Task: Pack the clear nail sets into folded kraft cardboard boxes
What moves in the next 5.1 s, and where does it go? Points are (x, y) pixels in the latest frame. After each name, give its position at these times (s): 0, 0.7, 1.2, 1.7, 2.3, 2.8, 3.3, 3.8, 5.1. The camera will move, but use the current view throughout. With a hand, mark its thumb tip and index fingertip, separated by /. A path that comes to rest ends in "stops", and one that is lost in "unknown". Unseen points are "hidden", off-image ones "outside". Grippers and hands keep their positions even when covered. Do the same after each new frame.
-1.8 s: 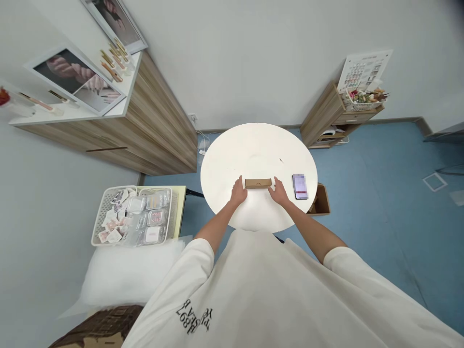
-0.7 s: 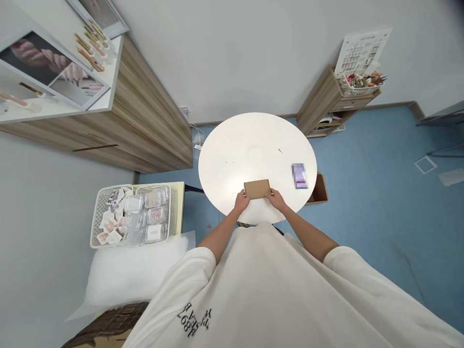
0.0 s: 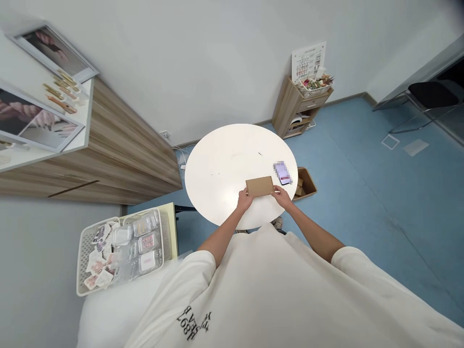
closed kraft cardboard box: (260, 186) (297, 185) (300, 184) (300, 184) (300, 184) hidden hidden hidden hidden
left hand: (255, 196)/(253, 189) (313, 189)/(310, 182) (321, 183)/(313, 174) (319, 184)/(312, 174) (293, 189)/(286, 180) (244, 211)/(237, 203) (216, 227)/(209, 220) (195, 243)/(190, 238) (108, 259)/(102, 247)
right hand: (272, 193)/(271, 187) (328, 188)/(326, 184) (336, 185)/(333, 180) (327, 185)/(323, 183) (301, 186)/(297, 183) (257, 203)/(253, 199) (224, 215)/(220, 212) (202, 228)/(197, 227) (122, 245)/(118, 238)

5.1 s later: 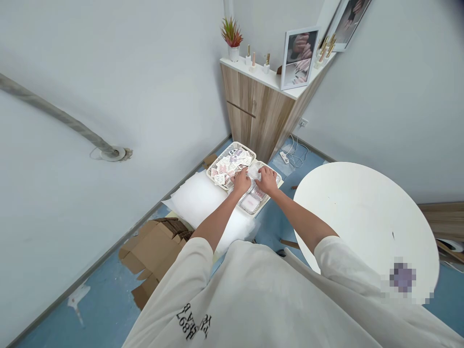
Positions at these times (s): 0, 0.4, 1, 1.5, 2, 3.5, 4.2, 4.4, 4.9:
clear plastic nail case: (254, 172) (266, 172) (332, 228) (349, 245) (350, 246) (354, 245) stops
left hand: (246, 179)/(249, 169) (258, 180)/(262, 169) (331, 231)/(332, 221) (348, 256)/(348, 249) (354, 258)/(350, 247) (353, 253)/(354, 241) (352, 239)/(351, 238) stops
right hand: (256, 179)/(258, 173) (267, 181)/(271, 174) (335, 236)/(339, 231) (353, 256)/(355, 248) (364, 260)/(357, 251) (361, 257)/(358, 249) (368, 249)/(358, 245) (368, 249)/(358, 247) (367, 255)/(357, 249)

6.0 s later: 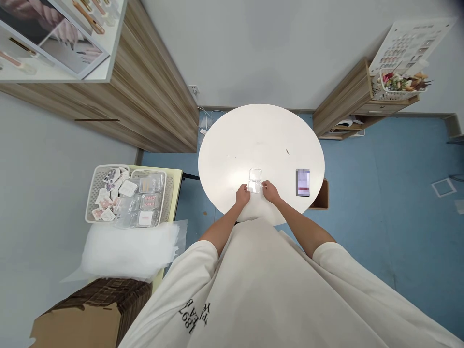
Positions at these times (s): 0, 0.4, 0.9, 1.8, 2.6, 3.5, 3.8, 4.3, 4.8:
card of pink press-on nails: hidden hidden hidden hidden (101, 213) (127, 179) (190, 178) (245, 181) (251, 186)
left hand: (248, 193)/(247, 185) (252, 193)/(250, 186) (236, 191)/(235, 183) (110, 216)/(110, 207) (109, 217)/(106, 212) (128, 186)/(122, 172) (191, 187)/(185, 172) (244, 190)/(240, 178) (248, 183)/(249, 184)
right hand: (264, 188)/(261, 183) (263, 191)/(260, 187) (254, 183)/(250, 180) (128, 206)/(124, 206) (103, 208)/(99, 209) (133, 177)/(139, 172) (195, 176)/(197, 169) (251, 181)/(250, 176) (255, 183)/(254, 178)

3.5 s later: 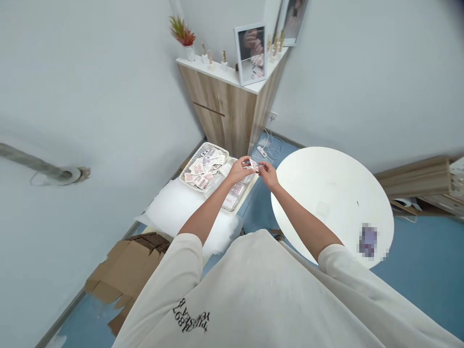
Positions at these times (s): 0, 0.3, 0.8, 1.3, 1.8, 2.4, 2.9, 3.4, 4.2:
card of pink press-on nails: (252, 165) (291, 186) (332, 211) (336, 219) (332, 219) (327, 221) (325, 220) (325, 219) (330, 214)
left hand: (256, 171)/(252, 159) (288, 194)/(289, 180) (329, 218)/(326, 207) (334, 214)/(333, 216) (328, 216)/(326, 217) (320, 224)/(319, 217) (321, 219)/(318, 213) (323, 210)/(321, 203) (325, 212)/(324, 205)
right hand: (259, 166)/(259, 164) (300, 188)/(299, 182) (342, 214)/(338, 209) (345, 218)/(343, 212) (342, 225)/(339, 223) (333, 227)/(332, 225) (335, 224)/(331, 221) (336, 215)/(333, 211) (347, 212)/(339, 209)

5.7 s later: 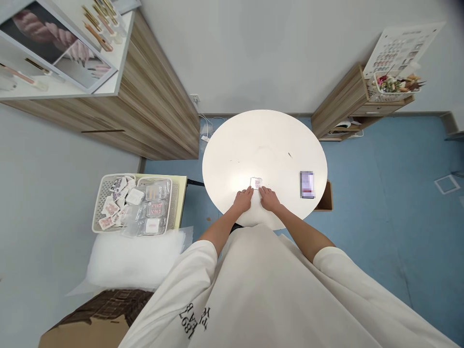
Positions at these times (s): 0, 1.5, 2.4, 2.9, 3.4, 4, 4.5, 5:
clear plastic nail case: (256, 183) (230, 180) stops
card of pink press-on nails: (256, 183) (230, 180) stops
flat kraft box blank: (81, 334) (81, 334) (81, 334) (102, 324) (100, 322) (89, 334) (70, 329) (178, 226)
left hand: (249, 201)/(255, 190) (230, 222)/(229, 209) (179, 308)/(173, 293) outside outside outside outside (189, 289)/(175, 271)
right hand: (263, 200)/(260, 188) (247, 215)/(245, 202) (193, 283)/(185, 272) outside outside/(110, 345) outside outside (209, 270)/(192, 261)

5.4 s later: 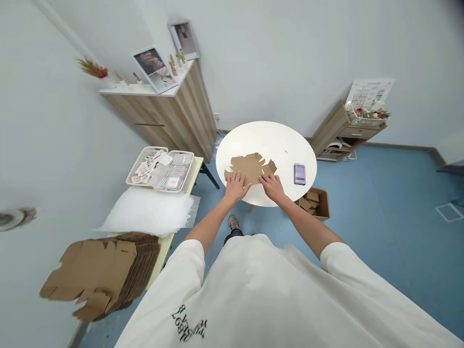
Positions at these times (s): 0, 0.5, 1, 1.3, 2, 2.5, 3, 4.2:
flat kraft box blank: (249, 169) (259, 161) stops
left hand: (250, 184)/(245, 174) (254, 175)/(253, 170) (255, 178)/(254, 175) (254, 179)/(255, 175) (257, 176)/(260, 171) (258, 176)/(262, 168) (257, 176)/(260, 171) (249, 172)/(250, 168)
right hand: (265, 185)/(258, 176) (270, 178)/(267, 175) (269, 178)/(266, 179) (267, 178)/(267, 179) (273, 160)/(272, 160) (276, 162)/(272, 162) (264, 175)/(266, 164) (264, 176)/(266, 164)

